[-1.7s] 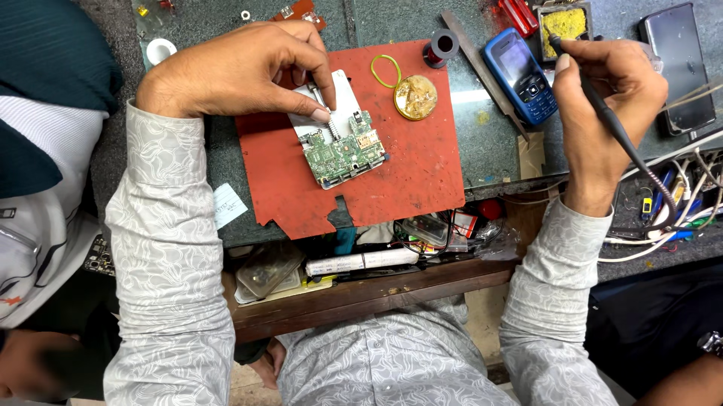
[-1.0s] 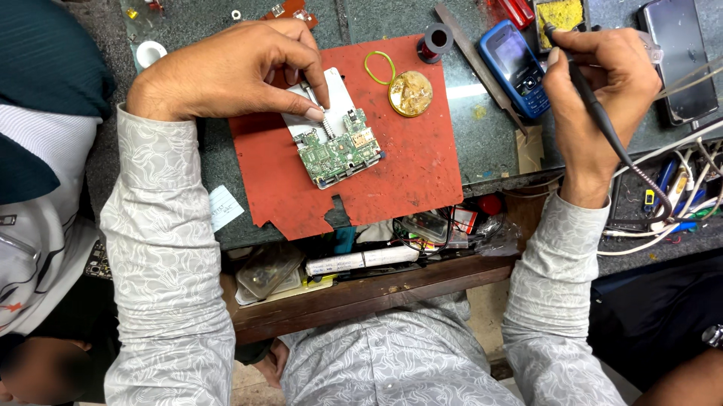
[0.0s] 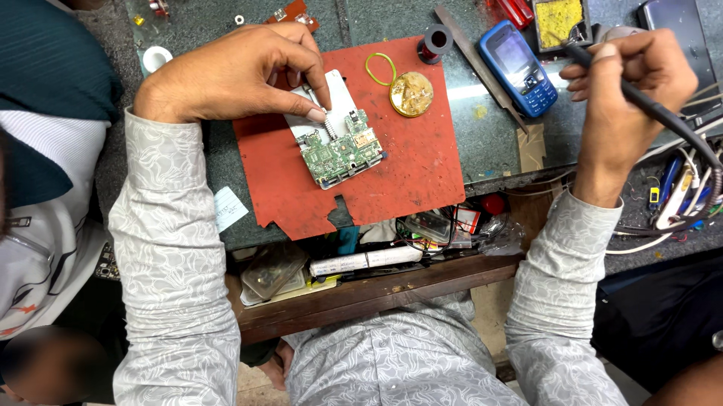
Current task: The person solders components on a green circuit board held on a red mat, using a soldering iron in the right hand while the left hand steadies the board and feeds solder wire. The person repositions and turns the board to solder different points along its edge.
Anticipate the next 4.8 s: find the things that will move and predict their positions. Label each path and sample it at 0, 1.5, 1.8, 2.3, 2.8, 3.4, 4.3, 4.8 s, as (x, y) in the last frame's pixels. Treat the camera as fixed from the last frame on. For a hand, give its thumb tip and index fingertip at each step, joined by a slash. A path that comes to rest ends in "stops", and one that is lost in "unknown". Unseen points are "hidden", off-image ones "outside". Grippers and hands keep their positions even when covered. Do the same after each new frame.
black soldering iron: (639, 98) (628, 103) (634, 100) (609, 97) (374, 155) (254, 177) (325, 145) (404, 95)
left hand: (318, 124)/(324, 104) (334, 130)/(338, 112) (342, 130)/(345, 113) (325, 131)/(329, 116) (241, 138)/(246, 124) (168, 154)/(180, 138) (244, 102)/(254, 88) (298, 51)/(308, 41)
right hand: (610, 45)/(606, 56) (603, 69)/(601, 74) (609, 67)/(606, 74) (593, 73)/(586, 76) (336, 142)/(339, 137) (214, 177)/(217, 165) (273, 142)/(282, 132) (339, 89)/(350, 79)

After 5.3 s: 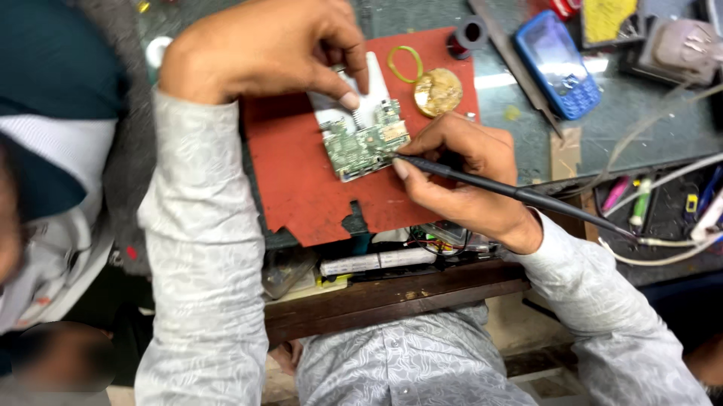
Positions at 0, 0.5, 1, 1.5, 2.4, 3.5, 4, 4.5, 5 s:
black soldering iron: (486, 184) (472, 175) (481, 178) (487, 182) (487, 182) (482, 175) stops
left hand: (350, 108)/(359, 88) (350, 100)/(358, 76) (355, 99)/(365, 79) (363, 103)/(372, 84) (364, 106)/(372, 85) (363, 100)/(372, 83) (366, 101)/(375, 84) stops
right hand: (397, 167)/(408, 153) (393, 159)/(403, 146) (402, 159)/(411, 147) (406, 163)/(417, 150) (407, 165)/(420, 153) (404, 157)/(415, 146) stops

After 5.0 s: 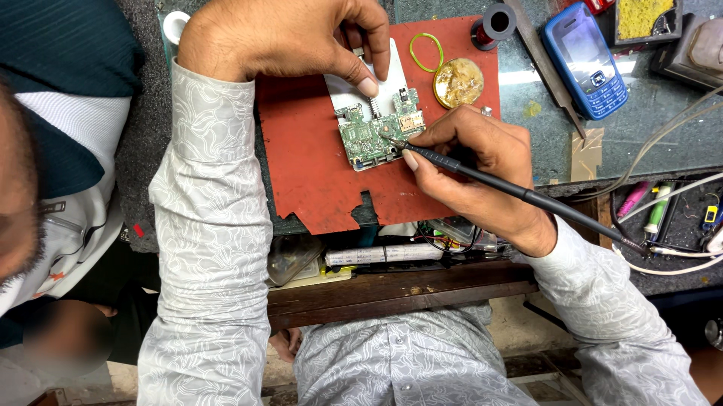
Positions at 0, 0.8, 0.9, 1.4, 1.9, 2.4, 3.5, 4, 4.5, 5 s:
right hand: (410, 157)/(426, 148) (411, 157)/(423, 146) (412, 157)/(424, 146) (414, 152)/(430, 142) (414, 153)/(420, 134) (414, 156)/(420, 139) (415, 154)/(422, 140) (421, 148)/(421, 128) (415, 144)/(418, 126) (416, 142)/(419, 126)

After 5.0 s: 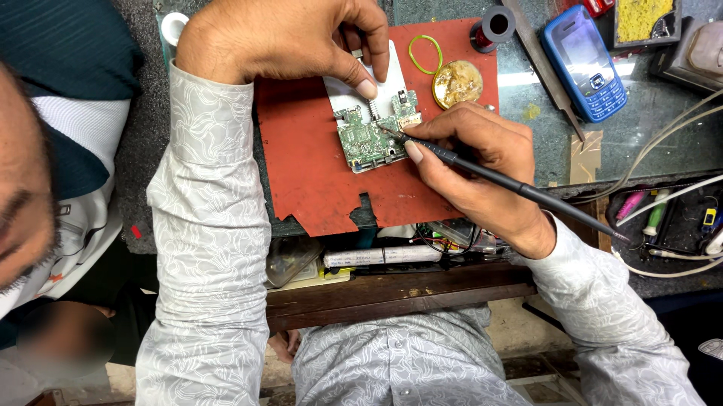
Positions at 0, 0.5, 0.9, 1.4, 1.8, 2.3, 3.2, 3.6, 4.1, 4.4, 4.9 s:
black soldering iron: (494, 177) (491, 178) (491, 185) (481, 189) stops

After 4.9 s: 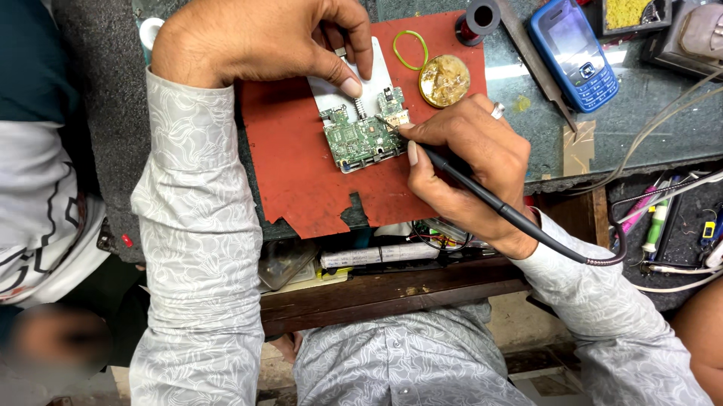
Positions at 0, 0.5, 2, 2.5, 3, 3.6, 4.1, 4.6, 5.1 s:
black soldering iron: (480, 191) (481, 192) (490, 167) (493, 167) (486, 171) (482, 169) (538, 137) (533, 141) (528, 155)
left hand: (357, 94)/(365, 75) (358, 96)/(364, 73) (356, 95)/(363, 73) (358, 92)/(366, 73) (356, 97)/(362, 75) (355, 96)/(362, 73) (354, 96)/(361, 75) (354, 98)/(365, 53) (359, 66)/(365, 36)
right hand: (413, 147)/(414, 134) (415, 147)/(417, 137) (421, 123)/(425, 127) (423, 123)/(427, 129) (417, 128)/(422, 136) (417, 129)/(421, 135) (495, 84)/(481, 104) (476, 83)/(468, 111) (458, 97)/(473, 110)

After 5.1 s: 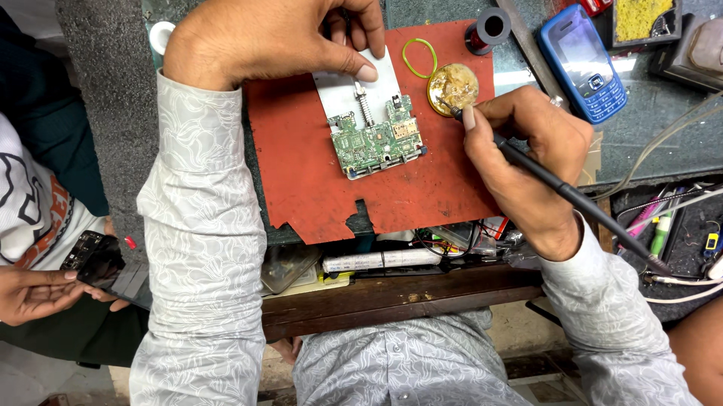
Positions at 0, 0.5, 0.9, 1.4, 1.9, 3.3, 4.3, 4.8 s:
black soldering iron: (540, 171) (531, 184) (521, 182) (500, 179) (490, 184) (514, 170) (504, 152) (501, 152)
left hand: (368, 76)/(375, 45) (404, 57)/(368, 36) (409, 60)/(366, 37) (394, 54)/(369, 30) (365, 76)/(368, 54) (359, 75)/(392, 74) (367, 64)/(392, 67) (368, 62)/(393, 66)
right hand: (469, 110)/(484, 123) (464, 122)/(476, 116) (458, 122)/(468, 113) (442, 131)/(446, 129) (416, 142)/(419, 120) (428, 129)/(436, 113) (422, 114)/(427, 95) (421, 113)/(424, 95)

